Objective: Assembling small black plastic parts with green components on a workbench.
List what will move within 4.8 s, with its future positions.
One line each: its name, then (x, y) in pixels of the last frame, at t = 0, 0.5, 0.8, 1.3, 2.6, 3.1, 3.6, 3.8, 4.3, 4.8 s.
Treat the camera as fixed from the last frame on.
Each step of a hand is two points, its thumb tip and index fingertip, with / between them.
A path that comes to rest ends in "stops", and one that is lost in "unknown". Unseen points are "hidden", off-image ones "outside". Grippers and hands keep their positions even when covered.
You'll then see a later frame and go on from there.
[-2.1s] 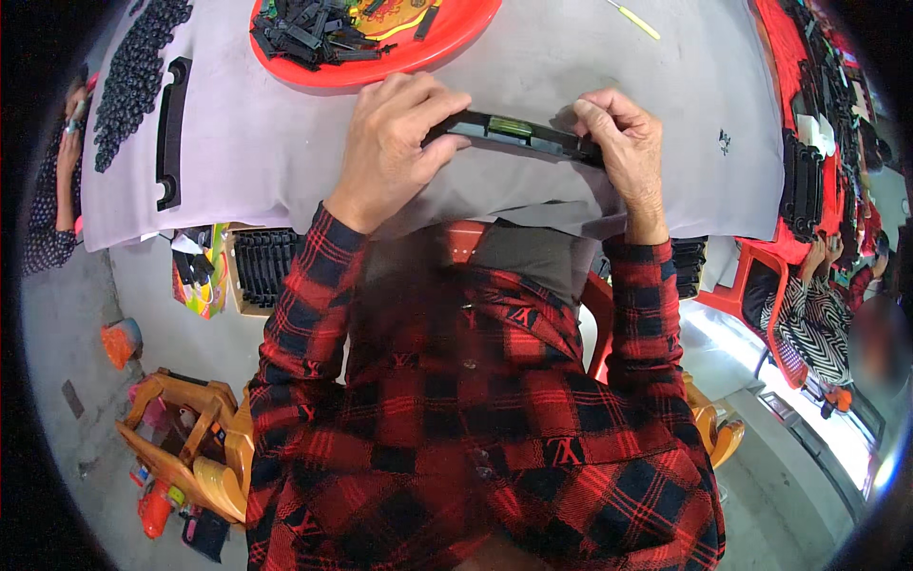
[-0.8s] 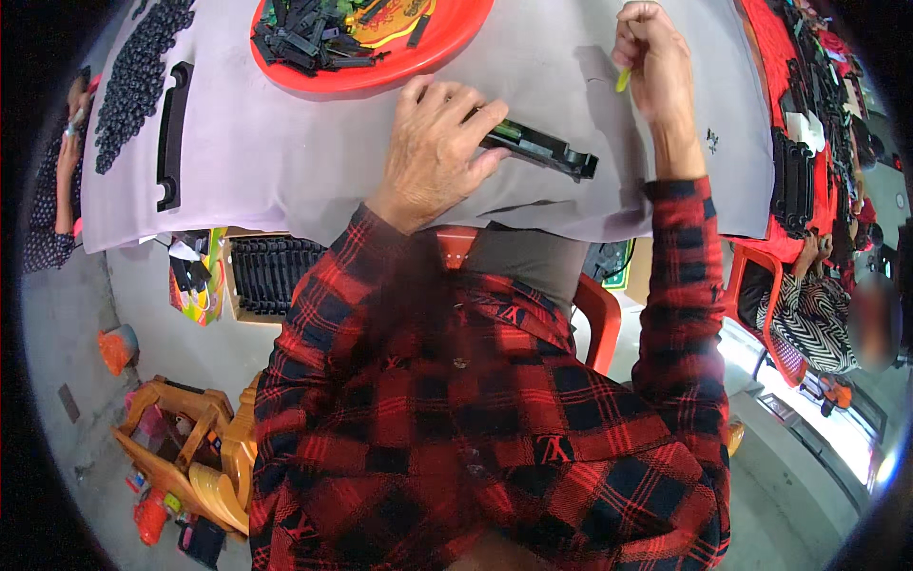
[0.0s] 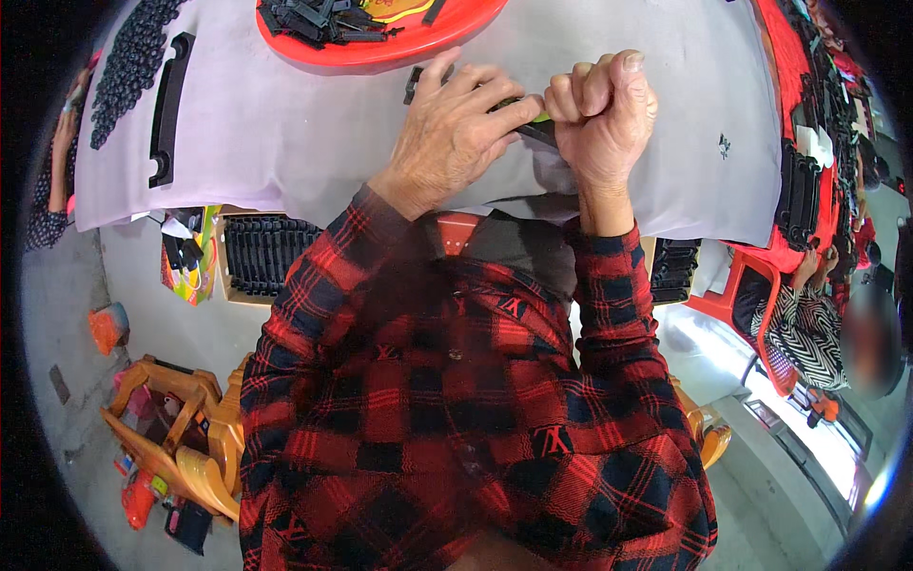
yellow-handled screwdriver: (548, 116) (540, 116) hidden hidden hidden hidden hidden hidden hidden (637, 60)
left hand: (509, 136)/(536, 108) (522, 139)/(531, 114) (524, 138)/(525, 114) (524, 137)/(529, 85) (525, 125)/(519, 109) (532, 127)/(534, 69) (528, 136)/(530, 64) (530, 134)/(531, 62) (484, 130)/(490, 72) (467, 147)/(457, 107)
right hand: (631, 49)/(601, 108) (612, 56)/(581, 114) (612, 51)/(573, 105) (604, 50)/(569, 104) (557, 66)/(538, 113) (608, 53)/(577, 96) (628, 93)/(638, 110) (625, 98)/(633, 97) (627, 29)/(627, 9) (437, 11)/outside

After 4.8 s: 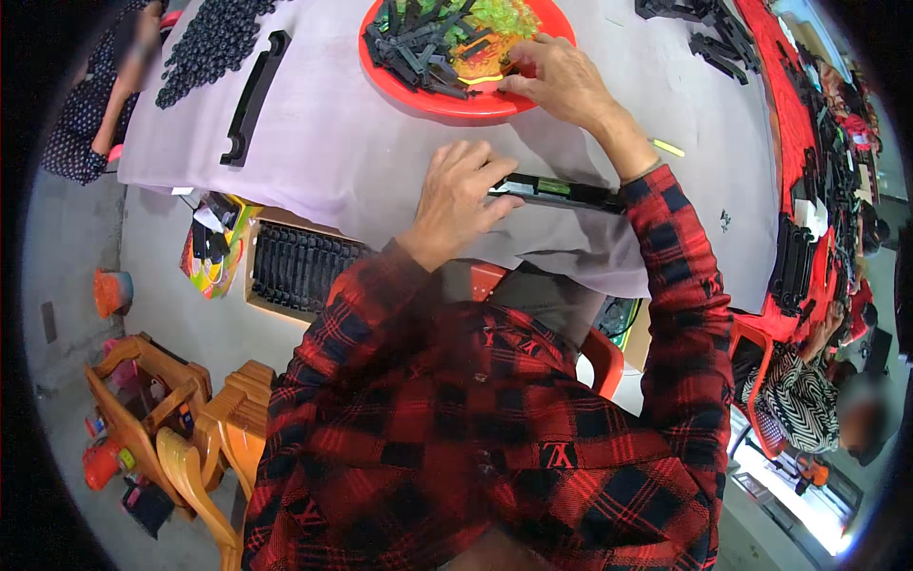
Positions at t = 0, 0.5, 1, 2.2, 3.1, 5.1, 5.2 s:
long black plastic housing with green insert: (541, 188) (521, 188) (521, 188) (521, 188) (538, 183) (550, 195) (550, 194)
thin black plastic cover strip: (512, 84) (511, 83) hidden (581, 214) hidden (555, 185) (557, 183)
left hand: (513, 202)/(512, 167) (480, 160)/(469, 118) (502, 153)/(511, 140) (530, 209)/(538, 212) (530, 195)/(532, 152) (531, 212)/(549, 202) (526, 211)/(545, 201)
right hand: (504, 80)/(520, 60) (506, 75)/(511, 70) (533, 140)/(527, 136) (576, 232)/(581, 215) (615, 213)/(613, 211) (587, 188)/(595, 175) (587, 186)/(594, 174)

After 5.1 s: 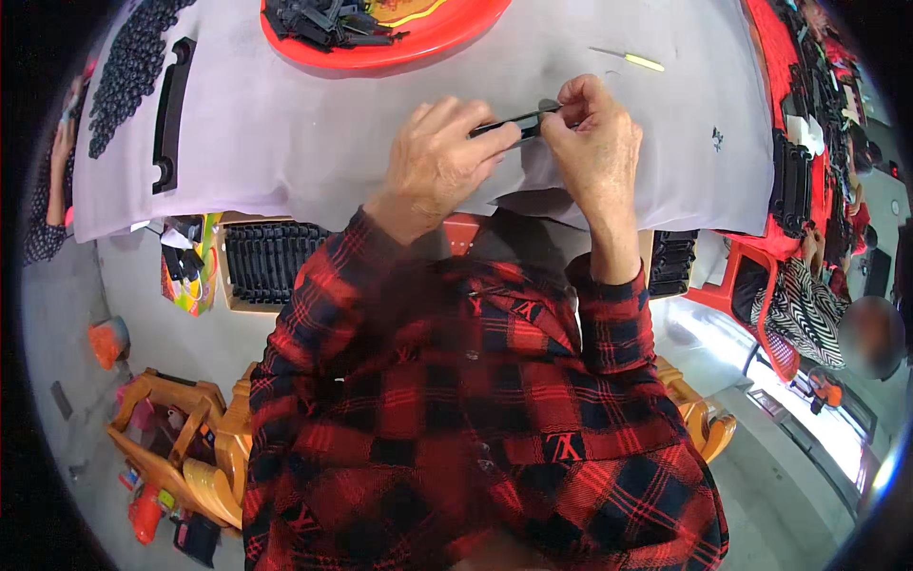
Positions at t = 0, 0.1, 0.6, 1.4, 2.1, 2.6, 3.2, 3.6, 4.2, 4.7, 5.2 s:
left hand: (495, 154)/(512, 140) (489, 153)/(508, 140) (496, 160)/(516, 135) (492, 158)/(522, 131) (499, 150)/(524, 122) (500, 156)/(524, 129) (506, 146)/(526, 133) (500, 148)/(529, 128) stops
right hand: (555, 117)/(563, 102) (555, 115)/(562, 101) (570, 112)/(570, 99) (551, 120)/(555, 102) (542, 116)/(543, 95) (547, 119)/(550, 98) (572, 108)/(572, 90) (555, 112)/(553, 105) stops

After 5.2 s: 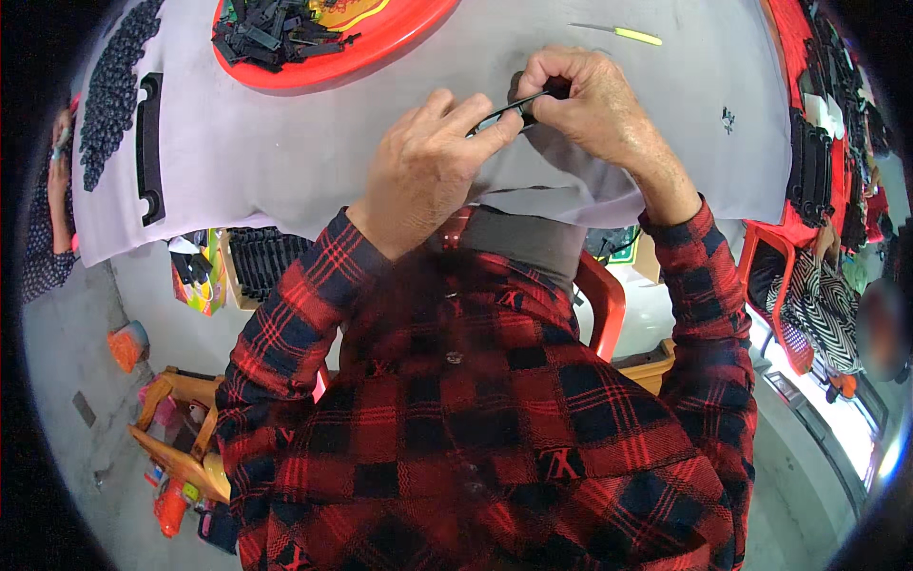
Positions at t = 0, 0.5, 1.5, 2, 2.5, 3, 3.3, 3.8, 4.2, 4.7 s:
thin black plastic cover strip: (506, 108) (505, 109) (499, 114) (495, 113) (498, 106) (501, 106) (498, 108) (501, 106) (493, 102) (481, 111)
left hand: (475, 149)/(511, 123) (476, 146)/(515, 120) (475, 158)/(513, 125) (466, 149)/(511, 119) (464, 147)/(509, 119) (466, 148)/(509, 119) (465, 152)/(512, 119) (469, 147)/(512, 115) (470, 145)/(498, 121) (459, 159)/(474, 129)
right hand: (533, 102)/(530, 97) (533, 103)/(532, 96) (527, 104)/(529, 100) (526, 95)/(526, 95) (530, 98)/(523, 94) (529, 98)/(526, 95) (523, 99)/(523, 97) (521, 97)/(516, 89) (522, 100)/(528, 95) (499, 108)/(503, 97)

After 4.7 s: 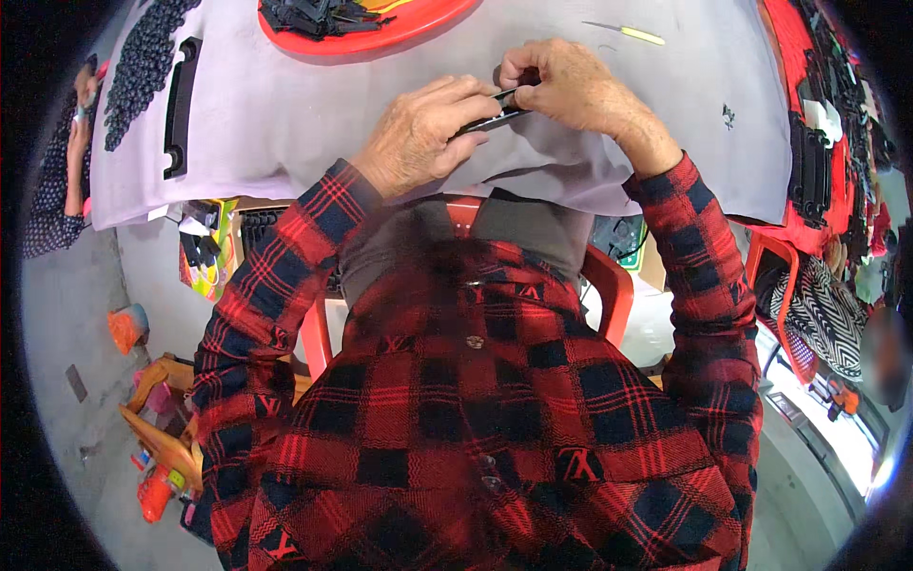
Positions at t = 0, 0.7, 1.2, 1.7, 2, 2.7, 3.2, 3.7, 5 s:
left hand: (478, 137)/(493, 109) (477, 136)/(489, 113) (477, 134)/(484, 114) (474, 106)/(476, 98) (474, 103)/(473, 90) (474, 103)/(482, 90) (477, 104)/(482, 100) (477, 103)/(490, 91) (487, 102)/(491, 83)
right hand: (515, 95)/(520, 87) (513, 98)/(525, 95) (512, 99)/(523, 97) (503, 96)/(515, 93) (501, 94)/(508, 91) (499, 95)/(507, 95) (493, 101)/(508, 94) (502, 99)/(514, 94) (543, 78)/(528, 69)

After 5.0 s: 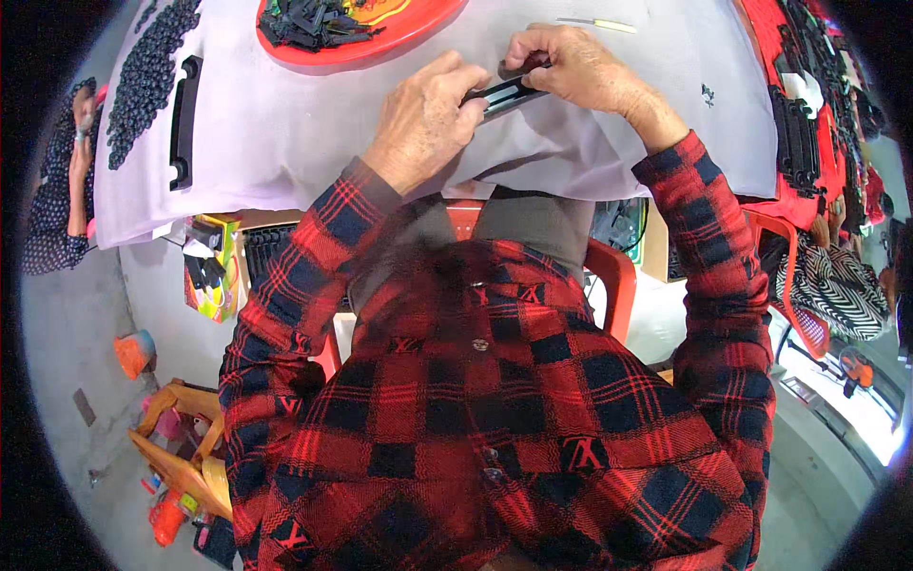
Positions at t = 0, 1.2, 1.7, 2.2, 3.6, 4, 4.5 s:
long black plastic housing with green insert: (502, 97) (517, 97) (519, 104) (519, 86) (499, 109) (319, 129) (206, 109)
thin black plastic cover strip: (496, 89) (512, 88) (508, 97) (515, 79) hidden hidden hidden
left hand: (477, 100)/(479, 83) (506, 95)/(503, 85) (505, 101)/(509, 88) (506, 89)/(497, 71) (487, 133)/(479, 104) (321, 174)/(288, 161) (215, 134)/(193, 137)
right hand: (528, 75)/(513, 68) (517, 88)/(527, 85) (522, 91)/(529, 90) (531, 81)/(525, 79) (534, 113)/(535, 87) (564, 77)/(566, 80) (539, 90)/(541, 85)

